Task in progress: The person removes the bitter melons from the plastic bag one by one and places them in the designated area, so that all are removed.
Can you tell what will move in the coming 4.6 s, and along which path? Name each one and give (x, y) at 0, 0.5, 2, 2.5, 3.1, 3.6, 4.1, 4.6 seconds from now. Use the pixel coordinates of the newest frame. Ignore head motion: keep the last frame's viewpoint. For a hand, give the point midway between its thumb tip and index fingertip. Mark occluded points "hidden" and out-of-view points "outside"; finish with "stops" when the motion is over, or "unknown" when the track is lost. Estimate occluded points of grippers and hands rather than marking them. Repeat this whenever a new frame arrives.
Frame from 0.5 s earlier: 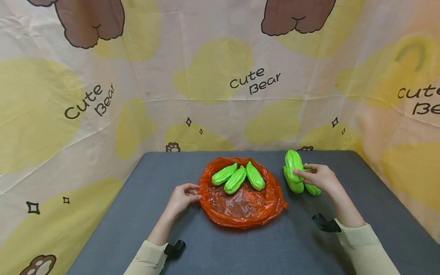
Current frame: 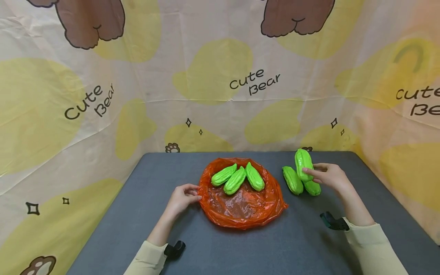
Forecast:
green bitter melon: (304, 165) (313, 165) (335, 169) (333, 173) (330, 178) (328, 181) stops
right hand: (306, 167) (315, 167) (340, 172) unknown

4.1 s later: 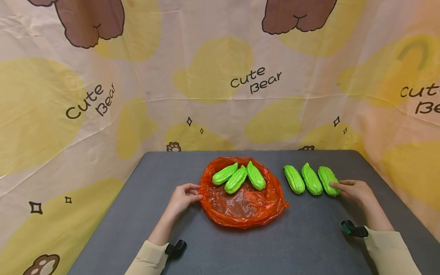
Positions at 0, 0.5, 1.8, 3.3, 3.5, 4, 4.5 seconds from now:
right hand: (334, 184) (334, 183) (327, 173) (283, 164) (279, 164) (268, 163) (260, 166)

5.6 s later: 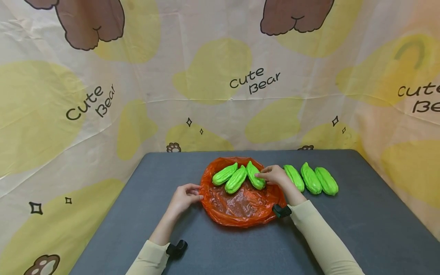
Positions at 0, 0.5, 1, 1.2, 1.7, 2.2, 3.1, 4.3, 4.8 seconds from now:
green bitter melon: (256, 176) (255, 176) (255, 176) (255, 175) (257, 175) (261, 175) (272, 175) (288, 181) (296, 186)
right hand: (256, 174) (256, 176) (256, 176) (256, 176) (258, 175) (262, 176) (273, 177) (289, 182) (297, 188)

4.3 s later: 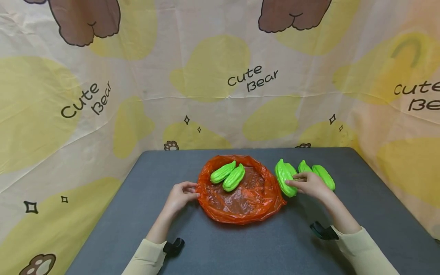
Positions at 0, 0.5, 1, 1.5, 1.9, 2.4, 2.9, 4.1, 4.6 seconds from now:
green bitter melon: (285, 179) (293, 184) (298, 190) (301, 198) (301, 203) (302, 207) stops
right hand: (287, 180) (295, 186) (300, 191) (303, 199) (304, 204) (305, 208) (305, 212) (305, 209) (310, 201)

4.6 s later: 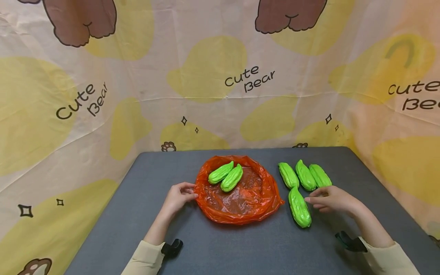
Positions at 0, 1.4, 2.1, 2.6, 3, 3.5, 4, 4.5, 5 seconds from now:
right hand: (307, 200) (279, 176) (262, 171) (254, 169) (248, 169) (242, 170) (238, 171) (236, 174) (233, 175)

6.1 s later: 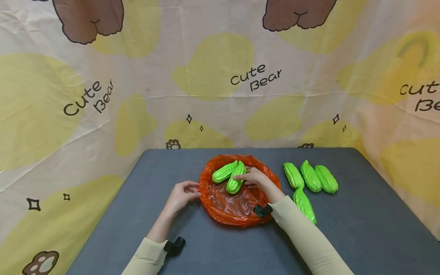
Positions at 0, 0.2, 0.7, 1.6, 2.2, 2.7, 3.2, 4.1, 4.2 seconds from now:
green bitter melon: (236, 178) (237, 177) (239, 175) (245, 172) (251, 172) (257, 172) (263, 173) (277, 174) (279, 174)
right hand: (235, 174) (236, 173) (239, 172) (245, 170) (251, 168) (257, 168) (262, 168) (277, 169) (279, 169)

